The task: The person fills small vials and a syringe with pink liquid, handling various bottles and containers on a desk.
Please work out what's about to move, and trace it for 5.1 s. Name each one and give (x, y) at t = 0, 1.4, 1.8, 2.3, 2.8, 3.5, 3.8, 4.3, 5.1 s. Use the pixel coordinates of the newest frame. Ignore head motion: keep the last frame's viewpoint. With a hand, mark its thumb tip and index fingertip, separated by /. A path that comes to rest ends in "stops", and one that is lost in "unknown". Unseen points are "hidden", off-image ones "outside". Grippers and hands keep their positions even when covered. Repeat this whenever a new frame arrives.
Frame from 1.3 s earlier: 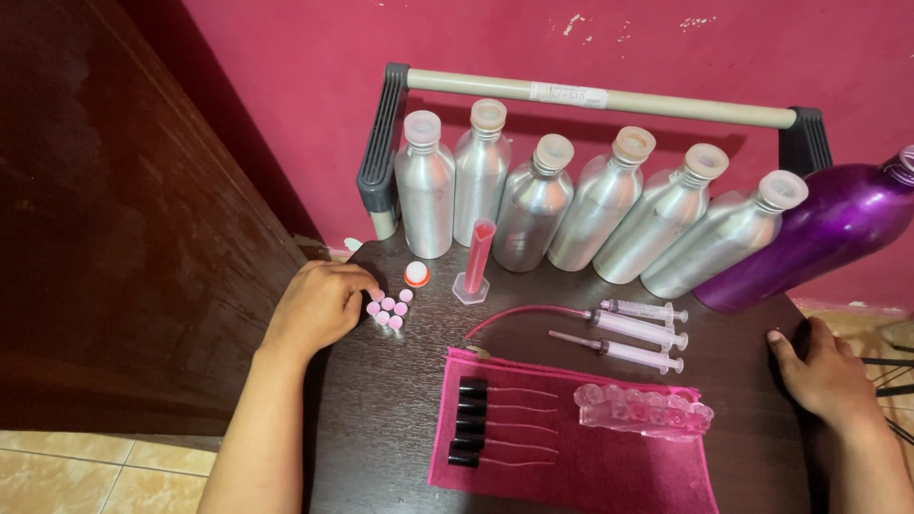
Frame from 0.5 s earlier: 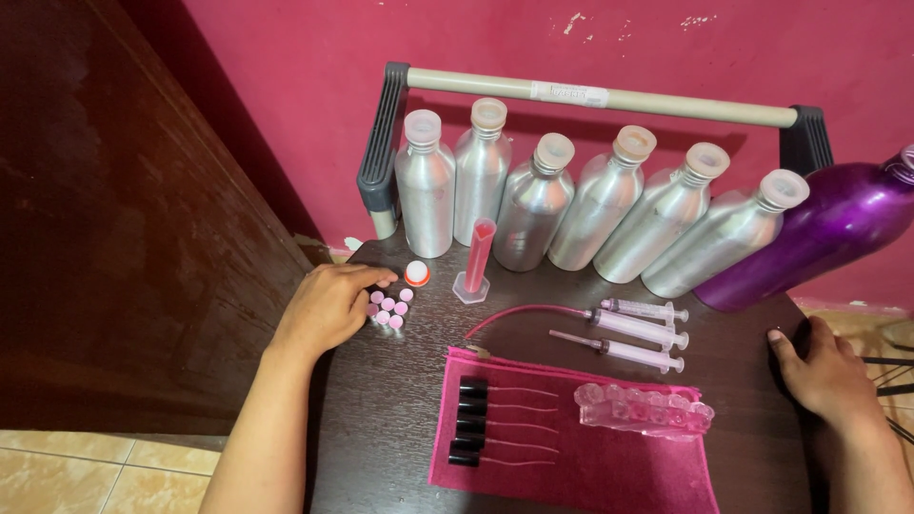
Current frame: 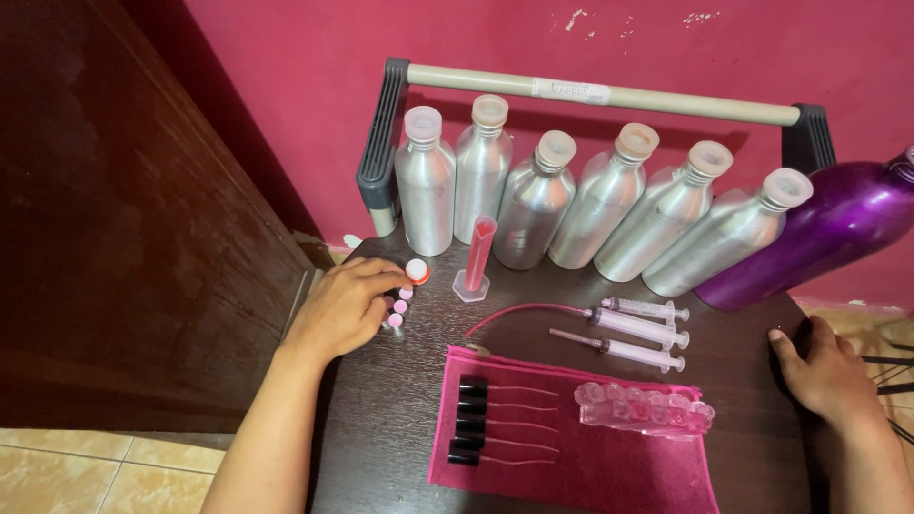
left hand: (375, 299)/(409, 291) (393, 310)/(411, 323) (393, 310)/(406, 324) (394, 310)/(407, 319) (365, 301)/(370, 307) (400, 280)/(409, 284) (464, 308)/(471, 304) (613, 400)/(621, 332) (620, 392)/(625, 364)
right hand: (773, 330)/(813, 319) (773, 329)/(814, 317) (772, 330)/(813, 319) (773, 329)/(812, 318) (798, 317)/(813, 297) (799, 372)/(789, 350) (760, 366)/(771, 340) (651, 387)/(662, 337) (636, 395)/(633, 355)

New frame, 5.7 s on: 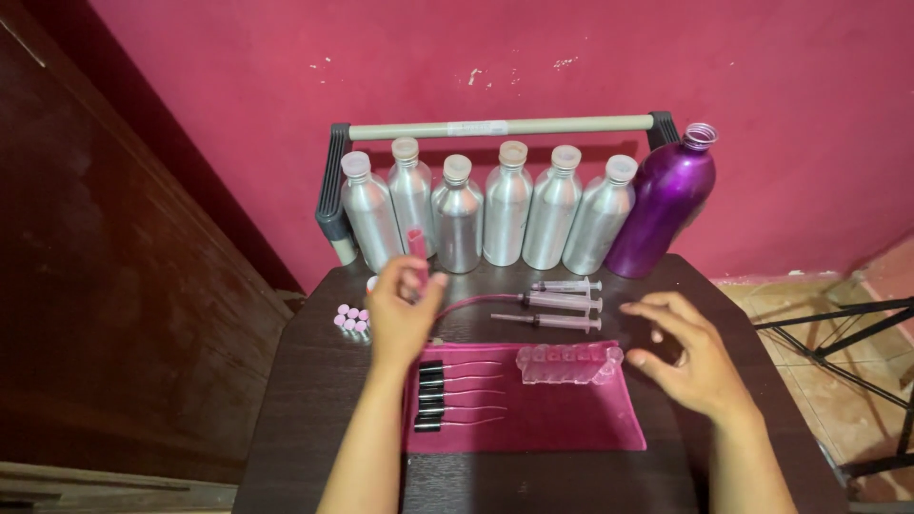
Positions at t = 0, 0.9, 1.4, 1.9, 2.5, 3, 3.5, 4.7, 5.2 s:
left hand: (444, 283)/(424, 276) (431, 266)/(414, 250) (430, 266)/(416, 248) (431, 275)/(390, 234) (414, 275)/(378, 240) (439, 289)/(448, 274) (436, 296)/(447, 285) (555, 377)/(579, 372) (679, 365)/(685, 369)
right hand: (628, 355)/(623, 312) (617, 330)/(612, 301) (614, 333)/(609, 304) (619, 308)/(613, 293) (596, 313)/(592, 294) (615, 310)/(604, 290) (608, 313)/(597, 297) unknown

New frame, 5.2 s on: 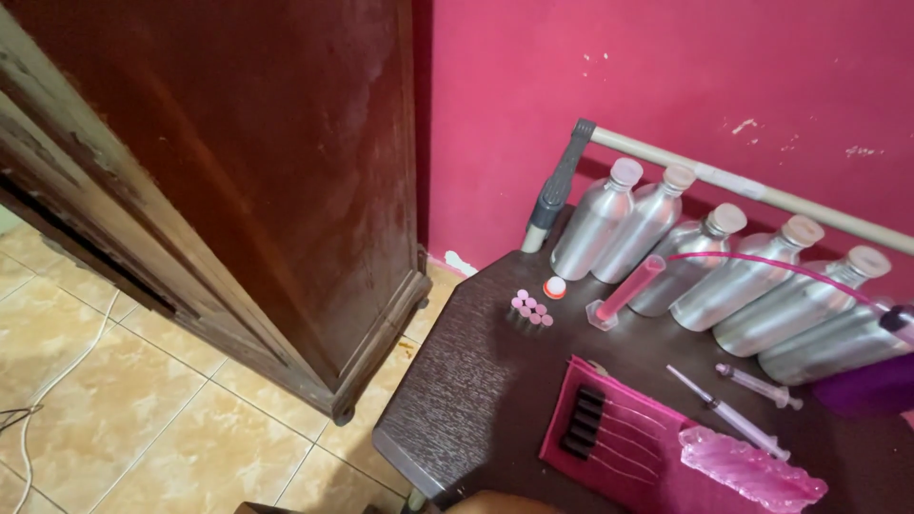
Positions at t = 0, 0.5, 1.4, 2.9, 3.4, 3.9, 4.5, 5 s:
large syringe with pink tube: hidden outside (870, 255) (838, 264) (829, 261) (815, 266) (795, 274) (788, 274)
left hand: (820, 498)/(820, 506) (667, 257)/(647, 250) (806, 277)/(836, 231) (813, 260)/(805, 247) (786, 256)/(790, 247) (763, 274)/(767, 257) (735, 288)/(745, 262) (725, 292)/(733, 261)

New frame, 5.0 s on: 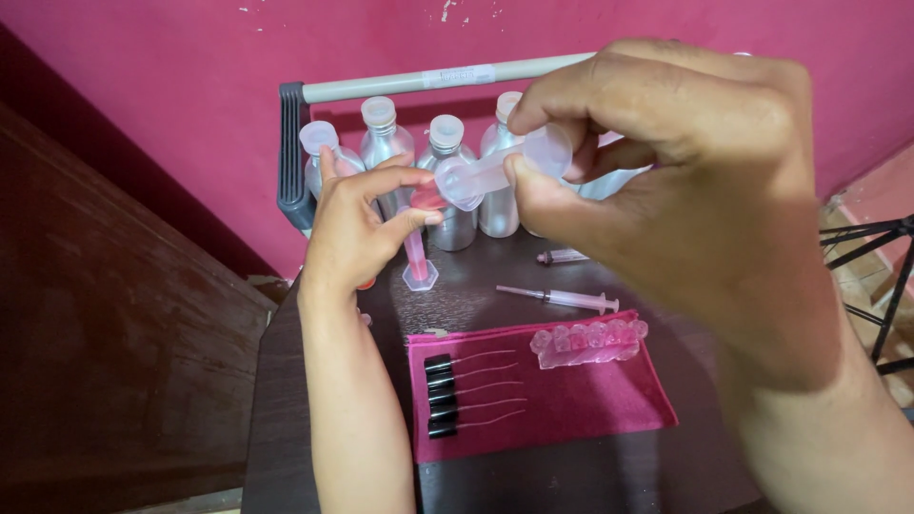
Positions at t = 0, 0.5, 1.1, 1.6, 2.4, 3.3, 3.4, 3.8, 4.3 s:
large syringe with pink tube: (444, 188) (446, 194) (446, 197) (426, 194) (435, 196) stops
right hand: (516, 134)/(517, 130) (521, 132)/(519, 130) (539, 128)/(524, 131) (491, 210)/(497, 135) (599, 60)/(445, 124) (570, 168)/(445, 174) (572, 167)/(446, 175) (567, 173)/(444, 170) (560, 176)/(443, 167)

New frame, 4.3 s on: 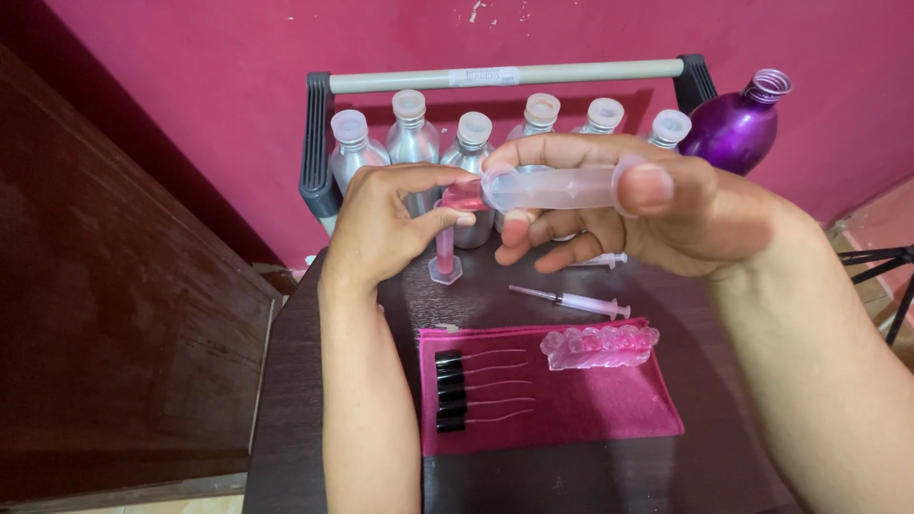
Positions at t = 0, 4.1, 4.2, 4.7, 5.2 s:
large syringe with pink tube: (481, 193) (837, 351) (832, 358) (786, 375) (778, 379)
left hand: (473, 212)/(475, 179) (394, 497)/(308, 488) (376, 511)/(321, 495) (411, 503)/(374, 497) (477, 499)/(467, 494)
right hand: (642, 182)/(489, 168) outside/(878, 396) (895, 377)/(855, 352) (864, 430)/(851, 362) (853, 438)/(847, 365)

